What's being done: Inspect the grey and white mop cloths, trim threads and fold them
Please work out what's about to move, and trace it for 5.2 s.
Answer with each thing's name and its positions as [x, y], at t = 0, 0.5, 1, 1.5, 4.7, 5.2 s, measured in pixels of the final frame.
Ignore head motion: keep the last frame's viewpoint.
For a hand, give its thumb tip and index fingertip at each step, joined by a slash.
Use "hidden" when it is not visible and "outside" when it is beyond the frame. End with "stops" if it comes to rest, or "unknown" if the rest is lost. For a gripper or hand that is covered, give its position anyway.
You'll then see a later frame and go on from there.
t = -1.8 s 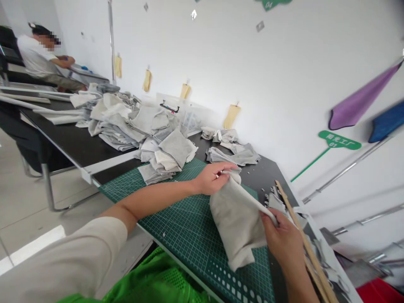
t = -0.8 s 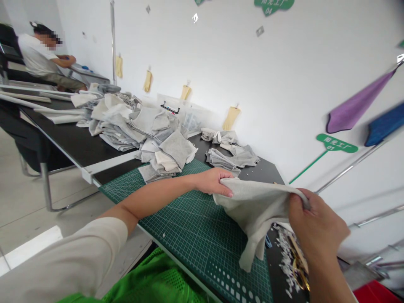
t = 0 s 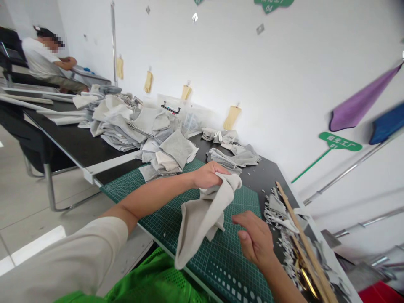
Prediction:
light grey mop cloth: [205, 215] [213, 214] [243, 197] [254, 194] [266, 210] [264, 217]
left hand: [229, 187]/[232, 188] [226, 188]/[234, 192] [219, 151]/[224, 149] [208, 137]/[214, 130] [168, 111]/[164, 113] [166, 110]/[164, 114]
right hand: [237, 232]/[232, 218] [252, 200]/[250, 199] [287, 186]/[287, 185] [316, 188]/[310, 192] unknown

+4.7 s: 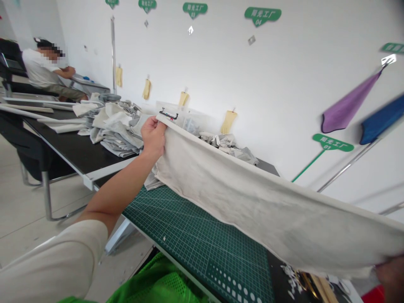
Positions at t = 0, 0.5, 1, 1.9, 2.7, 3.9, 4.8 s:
light grey mop cloth: [259, 209] [257, 215] [225, 262] [220, 234] [219, 237] [242, 237] [269, 228]
left hand: [166, 120]/[163, 121] [165, 119]/[162, 122] [223, 145]/[221, 148] [255, 171]/[253, 174] [249, 172]/[243, 153] [263, 216]/[269, 192] [241, 243]/[229, 227]

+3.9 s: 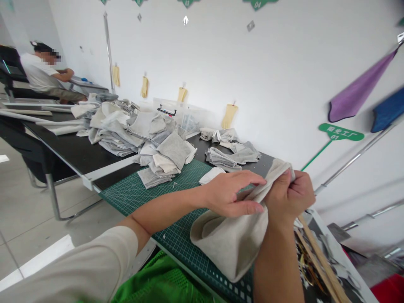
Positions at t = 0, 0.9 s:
light grey mop cloth: [240, 236] [270, 225]
left hand: [262, 213]/[270, 186] [240, 242]/[228, 224]
right hand: [284, 170]/[279, 178] [386, 197]/[362, 216]

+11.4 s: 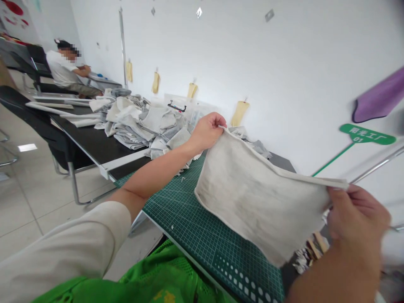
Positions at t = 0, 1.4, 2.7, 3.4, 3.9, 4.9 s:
light grey mop cloth: [262, 200] [231, 198] [228, 215] [224, 212] stops
left hand: [221, 132]/[225, 126] [214, 158]/[217, 157] [186, 208]/[196, 210] [209, 210]/[207, 206] [210, 222]/[205, 213] [217, 220]/[223, 205]
right hand: [330, 186]/[334, 189] [268, 196]/[268, 196] [265, 260]/[259, 249] [233, 224]/[231, 223] [233, 229]/[236, 235] [225, 216]/[227, 201]

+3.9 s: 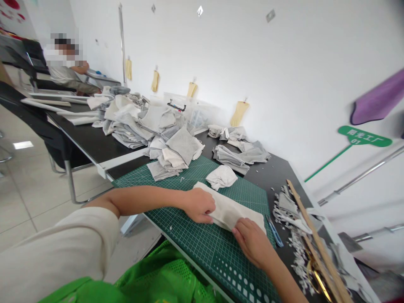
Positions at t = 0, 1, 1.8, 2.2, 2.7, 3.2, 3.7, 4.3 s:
light grey mop cloth: [229, 212] [225, 213] [222, 210] [222, 210] [221, 206] [232, 212] [240, 225] [235, 214]
left hand: [211, 222]/[206, 214] [218, 220]/[224, 205] [208, 197]/[205, 186] [203, 195]/[204, 188] [208, 180]/[208, 174] [236, 189]/[236, 181] [261, 215]/[257, 202] [230, 197]/[217, 200]
right hand: [234, 230]/[237, 235] [226, 216]/[227, 201] [229, 217]/[232, 202] unknown

